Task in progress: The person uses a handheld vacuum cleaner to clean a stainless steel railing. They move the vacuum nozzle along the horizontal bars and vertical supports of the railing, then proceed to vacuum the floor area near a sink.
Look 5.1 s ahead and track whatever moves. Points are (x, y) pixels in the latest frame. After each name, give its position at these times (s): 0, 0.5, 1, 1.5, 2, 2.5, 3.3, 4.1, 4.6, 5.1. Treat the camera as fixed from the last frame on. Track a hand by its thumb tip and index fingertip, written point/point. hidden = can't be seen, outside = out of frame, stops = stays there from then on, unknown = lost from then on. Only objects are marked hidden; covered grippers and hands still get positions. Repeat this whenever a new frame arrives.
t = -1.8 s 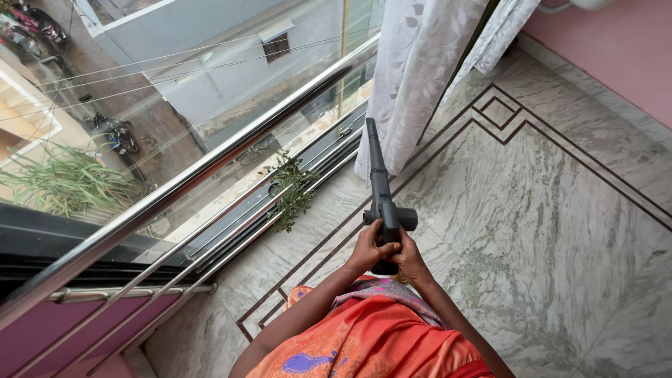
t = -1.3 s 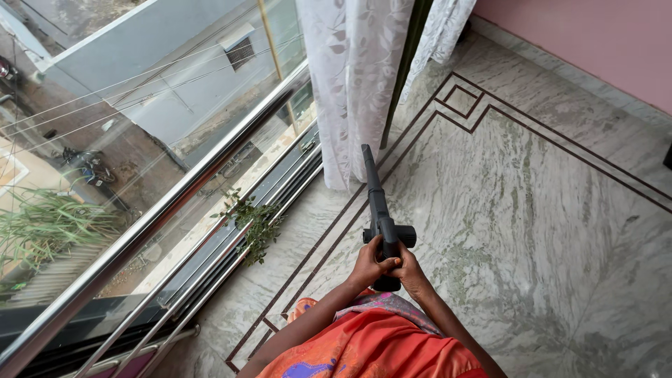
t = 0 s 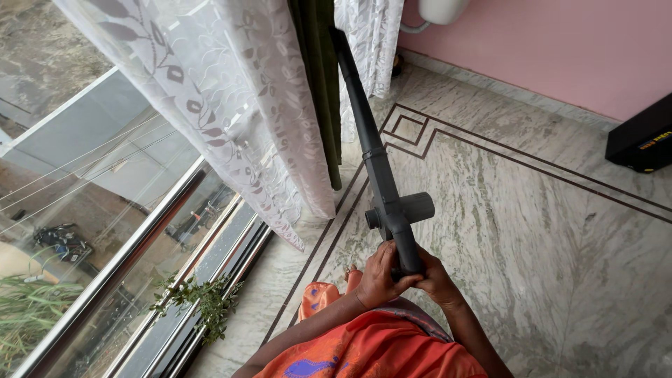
black handheld vacuum cleaner: (387, 197) (371, 153) (382, 114) (396, 93) (406, 29) (405, 23) outside outside outside outside
left hand: (420, 280)/(400, 242) (401, 200)/(383, 178) (410, 156)/(394, 136) (421, 124)/(405, 108) (433, 66)/(418, 47) (429, 54)/(413, 41) outside outside outside outside
right hand: (402, 280)/(403, 241) (385, 215)/(381, 185) (393, 170)/(390, 146) (409, 144)/(404, 121) (415, 87)/(414, 63) (417, 64)/(411, 47) (421, 11)/outside outside outside outside

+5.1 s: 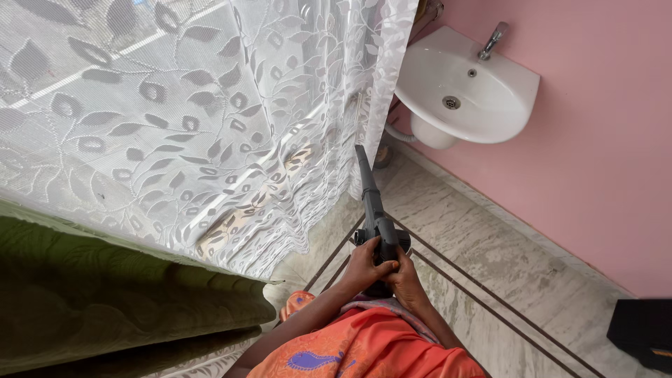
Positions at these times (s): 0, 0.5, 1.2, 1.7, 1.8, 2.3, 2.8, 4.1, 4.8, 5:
black handheld vacuum cleaner: (376, 218) (396, 185) (400, 143) (422, 102) (424, 96) (437, 72) (446, 63) (461, 37) (468, 32) (468, 31)
left hand: (396, 266)/(381, 236) (404, 253)/(397, 216) (416, 197)/(405, 167) (442, 150)/(426, 126) (446, 144)/(429, 121) (465, 116)/(446, 95) (471, 105)/(451, 88) (495, 80)/(478, 59) (497, 80)/(479, 57) (499, 76)/(480, 53)
right hand: (381, 276)/(381, 242) (388, 254)/(392, 230) (399, 204)/(400, 179) (424, 161)/(425, 136) (429, 154)/(429, 130) (447, 130)/(444, 104) (454, 117)/(451, 94) (471, 101)/(469, 73) (476, 96)/(476, 68) (477, 92)/(476, 67)

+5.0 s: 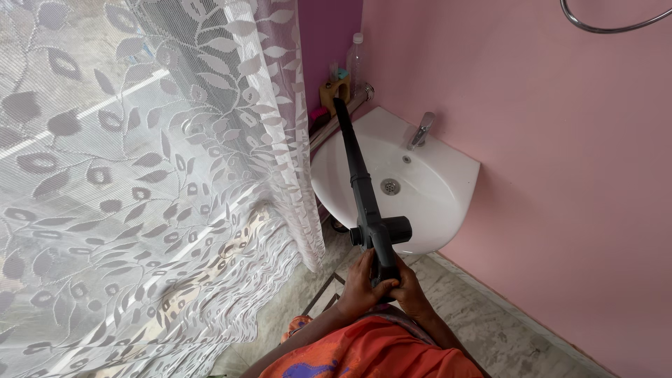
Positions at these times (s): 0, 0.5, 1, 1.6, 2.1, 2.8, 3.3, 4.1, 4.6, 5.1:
black handheld vacuum cleaner: (368, 212) (371, 199) (371, 188) (369, 171) (374, 175) (374, 181) (381, 184) (396, 214) (392, 248) (383, 269)
left hand: (396, 283)/(378, 247) (395, 269)/(379, 235) (392, 258)/(379, 225) (386, 240)/(373, 205) (390, 242)/(377, 206) (388, 236)/(378, 206) (399, 237)/(385, 208) (431, 266)/(409, 241) (439, 307)/(413, 280) (440, 328)/(410, 302)
right hand: (378, 287)/(381, 248) (378, 273)/(381, 237) (373, 263)/(380, 229) (370, 245)/(377, 211) (374, 247)/(378, 215) (376, 246)/(379, 213) (380, 245)/(385, 219) (411, 270)/(408, 242) (416, 311)/(410, 275) (416, 334)/(405, 294)

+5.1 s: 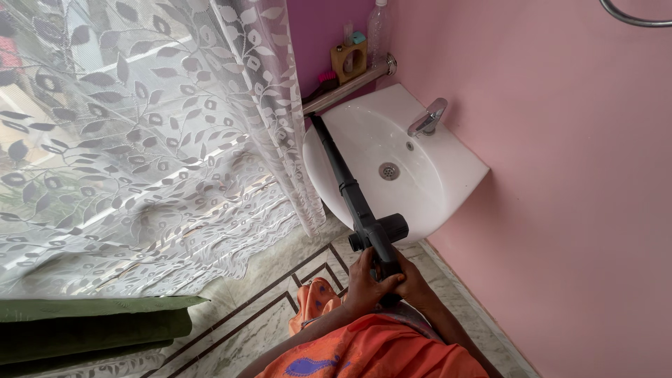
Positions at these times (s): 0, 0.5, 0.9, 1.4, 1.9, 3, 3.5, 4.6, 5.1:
black handheld vacuum cleaner: (362, 214) (365, 213) (382, 193) (382, 171) (388, 172) (399, 214) (419, 246) (464, 264) (460, 296)
left hand: (403, 276)/(380, 248) (405, 275)/(384, 248) (411, 255)/(395, 225) (398, 226)/(389, 204) (383, 225)/(382, 200) (393, 278)/(394, 249) (410, 313)/(411, 282) (453, 328)/(454, 294) (458, 376)/(455, 333)
right hand: (381, 282)/(379, 244) (386, 281)/(385, 243) (389, 255)/(395, 224) (378, 232)/(389, 204) (370, 233)/(386, 204) (375, 279)/(395, 250) (389, 310)/(413, 280) (429, 324)/(453, 293) (430, 366)/(455, 330)

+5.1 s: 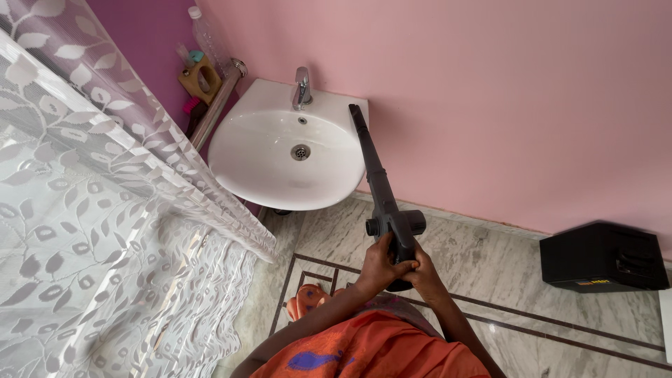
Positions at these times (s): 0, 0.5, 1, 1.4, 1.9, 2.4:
black handheld vacuum cleaner: (386, 207) (394, 224) (403, 230) (399, 228) (417, 201) (431, 185)
left hand: (416, 265)/(397, 236) (426, 289)/(406, 256) (427, 283)/(412, 253) (429, 279)/(414, 258) (450, 254)/(437, 235) (467, 226)/(454, 209)
right hand: (399, 274)/(401, 236) (405, 293)/(407, 263) (409, 289)/(412, 261) (410, 288)/(412, 258) (434, 265)/(430, 233) (459, 240)/(447, 214)

